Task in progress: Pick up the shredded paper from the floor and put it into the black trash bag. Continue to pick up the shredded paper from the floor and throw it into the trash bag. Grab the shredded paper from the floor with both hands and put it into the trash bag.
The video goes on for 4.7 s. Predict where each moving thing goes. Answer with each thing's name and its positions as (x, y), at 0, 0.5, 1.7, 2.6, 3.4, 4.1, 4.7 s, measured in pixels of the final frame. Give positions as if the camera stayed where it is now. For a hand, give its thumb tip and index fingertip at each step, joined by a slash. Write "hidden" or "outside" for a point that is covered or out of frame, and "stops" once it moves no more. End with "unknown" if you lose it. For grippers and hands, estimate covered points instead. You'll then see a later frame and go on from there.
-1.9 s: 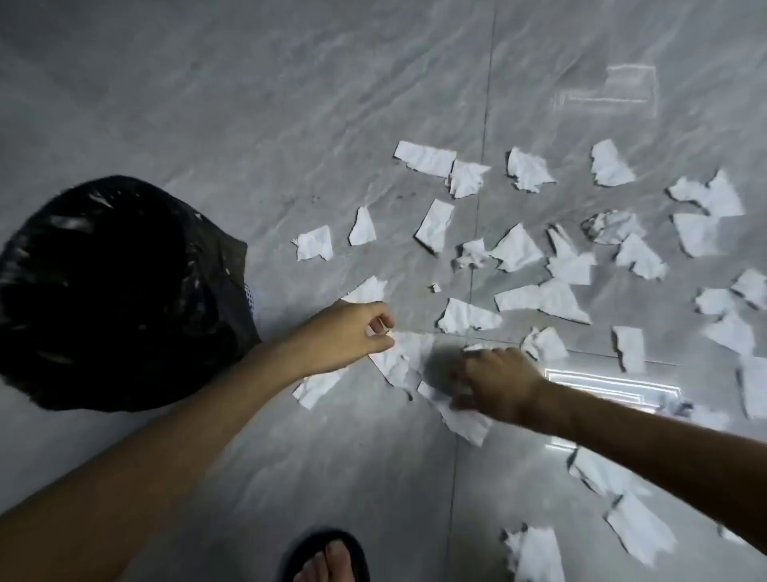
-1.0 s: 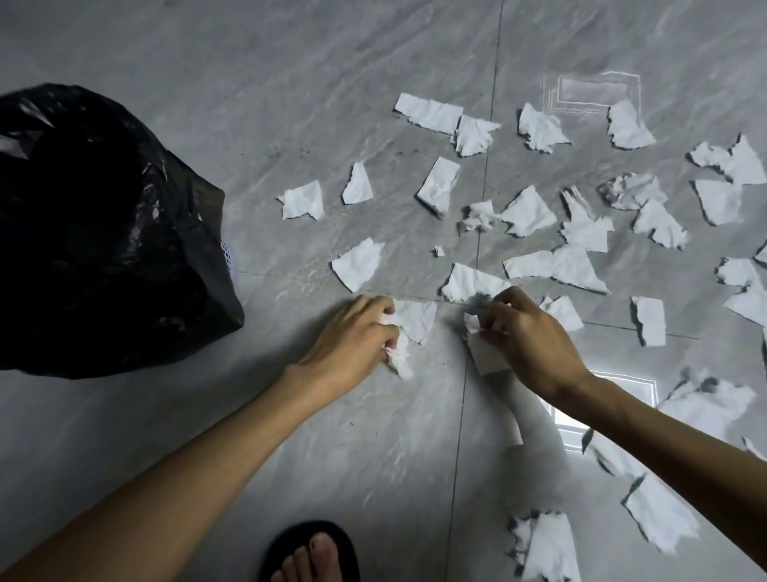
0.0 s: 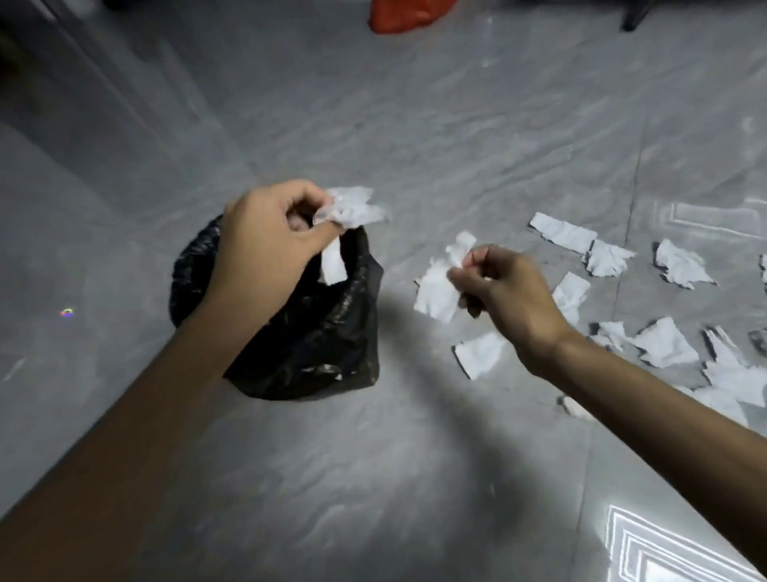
small triangular paper scrap: (489, 284) (489, 284) (489, 284) (458, 280) hidden hidden hidden
squarish white paper scrap: (438, 290) (438, 290) (449, 282) (353, 231) hidden hidden hidden
squarish white paper scrap: (479, 354) (479, 354) (464, 308) (355, 248) hidden hidden hidden
ragged white paper scrap: (578, 407) (578, 407) (571, 353) (474, 292) hidden hidden hidden
wide ragged paper scrap: (350, 210) (301, 308) hidden hidden hidden hidden hidden
narrow white paper scrap: (332, 258) (276, 303) hidden hidden hidden hidden hidden
oblong white paper scrap: (441, 283) (325, 300) hidden hidden hidden hidden hidden
left hand: (335, 227)/(326, 224) (258, 270)/(275, 246) (467, 308)/(465, 304) (360, 233)/(358, 238) (285, 287)/(285, 270) (542, 259)/(547, 242) (596, 309)/(596, 277)
right hand: (448, 265)/(457, 269) (338, 256)/(329, 241) (565, 358)/(571, 364) (467, 277)/(467, 279) (349, 263)/(369, 250) (570, 291)/(555, 300) (669, 350)/(661, 323)

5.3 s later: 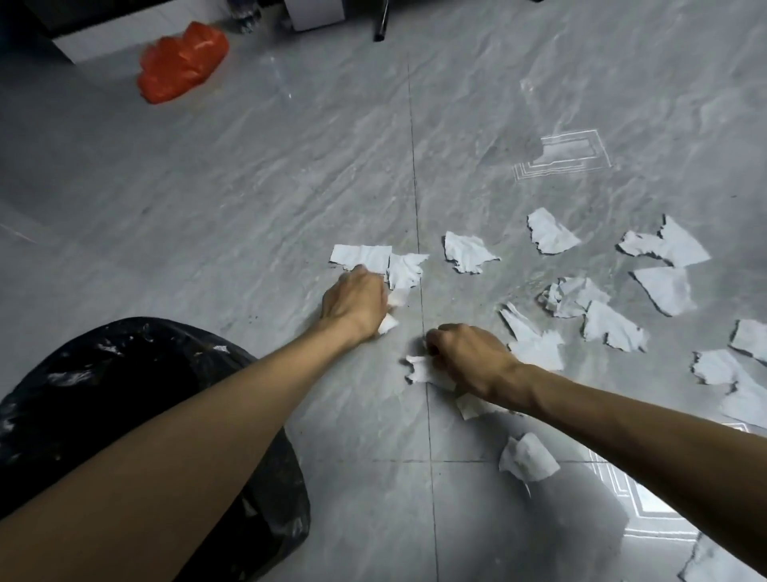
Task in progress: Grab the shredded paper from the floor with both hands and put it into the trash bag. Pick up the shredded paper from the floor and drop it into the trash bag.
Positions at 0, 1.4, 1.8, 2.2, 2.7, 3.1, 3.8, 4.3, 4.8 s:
long rectangular paper strip: (361, 257) (361, 257) (361, 257) (361, 257) (366, 257) (445, 247) (445, 306) (124, 440) hidden
ragged white paper scrap: (406, 270) (116, 436) hidden hidden hidden hidden hidden hidden hidden
ragged white paper scrap: (467, 252) (467, 252) (467, 252) (467, 252) (467, 252) (475, 253) (465, 288) (170, 415) hidden
triangular white paper scrap: (441, 370) (61, 350) hidden hidden hidden hidden hidden hidden hidden
small crumpled paper scrap: (423, 370) (53, 322) hidden hidden hidden hidden hidden hidden hidden
oblong white paper scrap: (387, 314) (115, 456) hidden hidden hidden hidden hidden hidden hidden
long ragged paper scrap: (479, 406) (479, 406) (479, 406) (479, 406) (508, 408) (536, 366) (498, 346) (80, 349) hidden
left hand: (377, 296)/(379, 299) (64, 452)/(72, 435) (43, 396)/(82, 350) (384, 282)/(395, 262) (371, 268)/(365, 251) (464, 263)/(461, 257) (433, 305)/(439, 305) (121, 471)/(128, 458) (147, 419)/(169, 367)
right hand: (446, 358)/(436, 348) (84, 335)/(83, 342) (211, 339)/(189, 335) (494, 317)/(487, 309) (513, 401)/(516, 396) (553, 374)/(553, 372) (511, 336)/(517, 337) (112, 309)/(99, 308) (315, 369)/(299, 369)

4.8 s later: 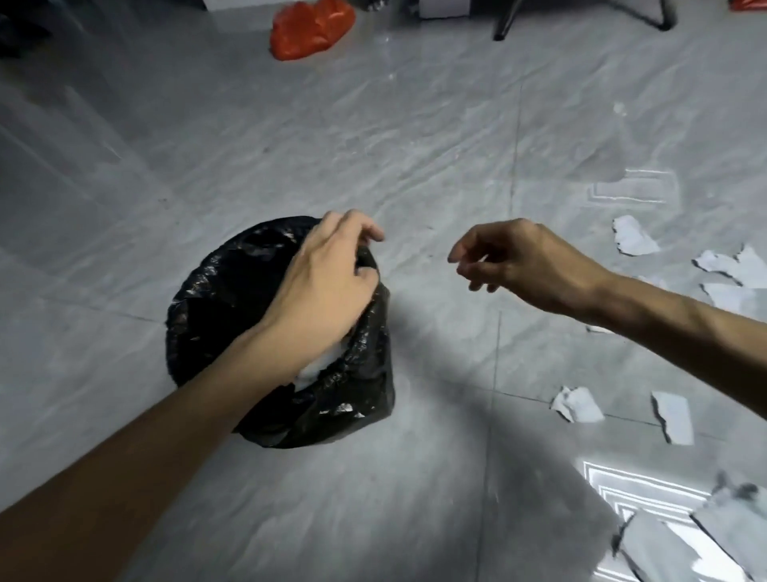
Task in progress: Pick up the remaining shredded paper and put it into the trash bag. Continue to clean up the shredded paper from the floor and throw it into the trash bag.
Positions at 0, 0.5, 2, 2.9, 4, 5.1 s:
crumpled white paper scrap: (578, 404) (586, 409) (556, 415) hidden hidden hidden
small rectangular paper strip: (674, 416) (674, 416) (674, 416) (674, 416) (674, 416) outside
white paper scrap: (656, 550) (656, 550) (611, 456) hidden hidden hidden
white paper scrap: hidden outside (645, 480) hidden hidden hidden
wide folded paper scrap: hidden outside (586, 432) hidden hidden hidden
large ragged paper piece: (735, 524) (735, 524) (735, 524) (735, 524) (735, 524) outside
left hand: (360, 267)/(379, 237) (591, 414)/(606, 392) (574, 432)/(571, 423) (274, 305)/(287, 291) (755, 350)/(757, 336) outside/(763, 443)
right hand: (466, 267)/(453, 265) (672, 568)/(641, 505) (644, 463)/(649, 470) (343, 258)/(359, 237) outside outside

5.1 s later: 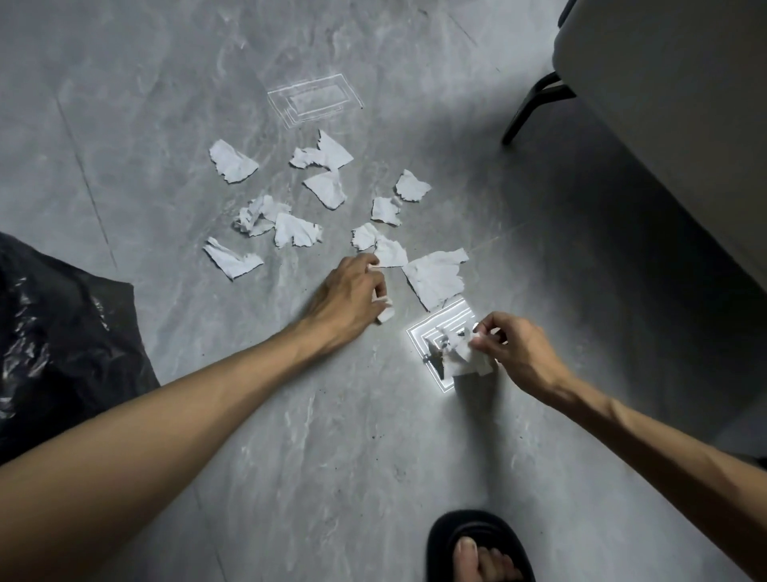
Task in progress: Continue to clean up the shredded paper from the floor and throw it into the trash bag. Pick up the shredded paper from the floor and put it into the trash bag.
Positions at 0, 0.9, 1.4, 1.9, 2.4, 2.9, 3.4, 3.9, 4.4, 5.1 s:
crumpled white paper scrap: (259, 215) (259, 215) (259, 215) (259, 215) (259, 215) (259, 215) (259, 215) (267, 207) (230, 177) outside
fan-shaped white paper scrap: (296, 230) (296, 230) (296, 230) (296, 230) (296, 230) (296, 230) (296, 230) (296, 230) (240, 176) (235, 185)
folded white paper scrap: (231, 259) (231, 259) (231, 259) (231, 259) (231, 259) (231, 259) (238, 252) (259, 210) (218, 171) outside
small rectangular paper strip: (382, 307) (376, 254) (390, 274) (173, 236) outside hidden hidden hidden hidden hidden
small white paper scrap: (366, 236) (366, 236) (366, 236) (366, 236) (366, 236) (366, 236) (366, 236) (359, 232) (325, 223) outside
white paper scrap: (389, 252) (384, 251) (391, 265) (186, 222) outside hidden hidden hidden hidden hidden
large white paper piece: (435, 276) (435, 276) (435, 276) (435, 276) (435, 276) (435, 276) (427, 286) (362, 241) (323, 223) outside
large ragged paper piece: (460, 353) (443, 242) (465, 219) (233, 209) outside hidden hidden hidden hidden hidden
oblong white paper scrap: (471, 349) (451, 219) (486, 199) (235, 183) outside hidden hidden hidden hidden hidden
left hand: (386, 297)/(377, 295) (373, 261)/(375, 237) (383, 268)/(392, 259) (167, 233)/(161, 224) outside (203, 199)/(184, 159) (248, 257)/(226, 241) (262, 208)/(259, 210) (222, 152)/(213, 155) outside
right hand: (471, 338)/(481, 343) (457, 230)/(464, 230) (471, 218)/(471, 216) (267, 222)/(255, 212) outside (300, 240)/(285, 223) (414, 280)/(413, 272) (362, 237)/(365, 237) (324, 217)/(335, 216) outside

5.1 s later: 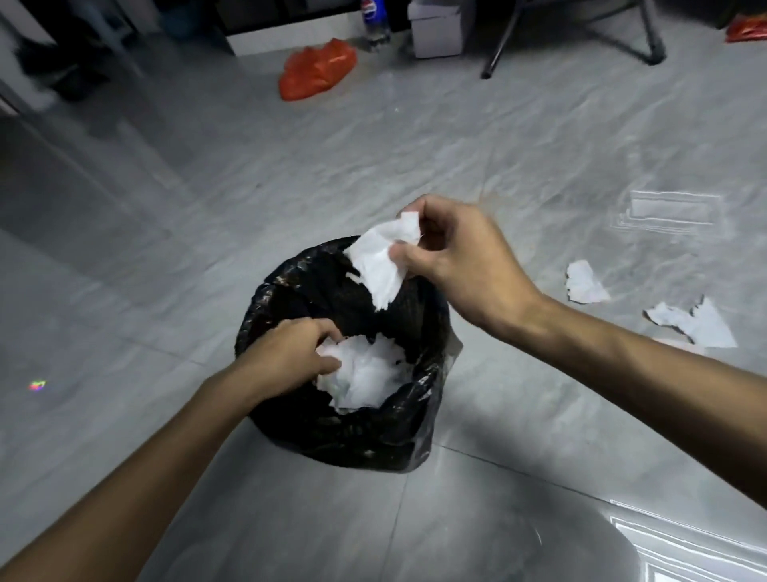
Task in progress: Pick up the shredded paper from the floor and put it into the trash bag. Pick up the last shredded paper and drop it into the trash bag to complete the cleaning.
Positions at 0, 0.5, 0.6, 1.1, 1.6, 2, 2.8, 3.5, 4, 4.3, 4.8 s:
tapered white paper scrap: (585, 283) (585, 283) (585, 283) (585, 283) (585, 283) (585, 283) (585, 283) (585, 283) (585, 283) (594, 282) (604, 260)
two-lobed white paper scrap: (695, 323) (695, 323) (695, 323) (695, 323) (695, 323) (695, 323) (695, 323) (695, 323) (687, 344) (710, 339) (617, 324)
triangular white paper scrap: (681, 346) (681, 346) (681, 346) (681, 346) (694, 363) (677, 368) (371, 331) hidden hidden hidden hidden
fan-shaped white paper scrap: (604, 332) (597, 334) (597, 334) (612, 349) (673, 363) (665, 374) (366, 333) hidden hidden hidden hidden
small white paper scrap: (758, 433) (758, 433) (758, 433) (749, 421) outside outside (438, 254) hidden hidden hidden hidden
rounded ragged paper scrap: outside outside outside outside outside outside (437, 244) hidden hidden hidden hidden
left hand: (337, 364)/(342, 344) (476, 262)/(498, 242) (558, 267)/(575, 249) (625, 351)/(609, 316) (679, 362)/(693, 338) (681, 364)/(674, 358) (368, 339)/(363, 329) (503, 256)/(515, 245) (628, 291)/(629, 272) (600, 299)/(601, 296) (610, 263)/(622, 266)
right hand: (394, 253)/(391, 239) (570, 273)/(557, 260) (663, 307)/(650, 293) (762, 433)/(749, 420) outside outside (437, 238)/(443, 242) (601, 289)/(590, 285) (723, 343)/(708, 336) (728, 351)/(723, 349) (615, 335)/(610, 332)

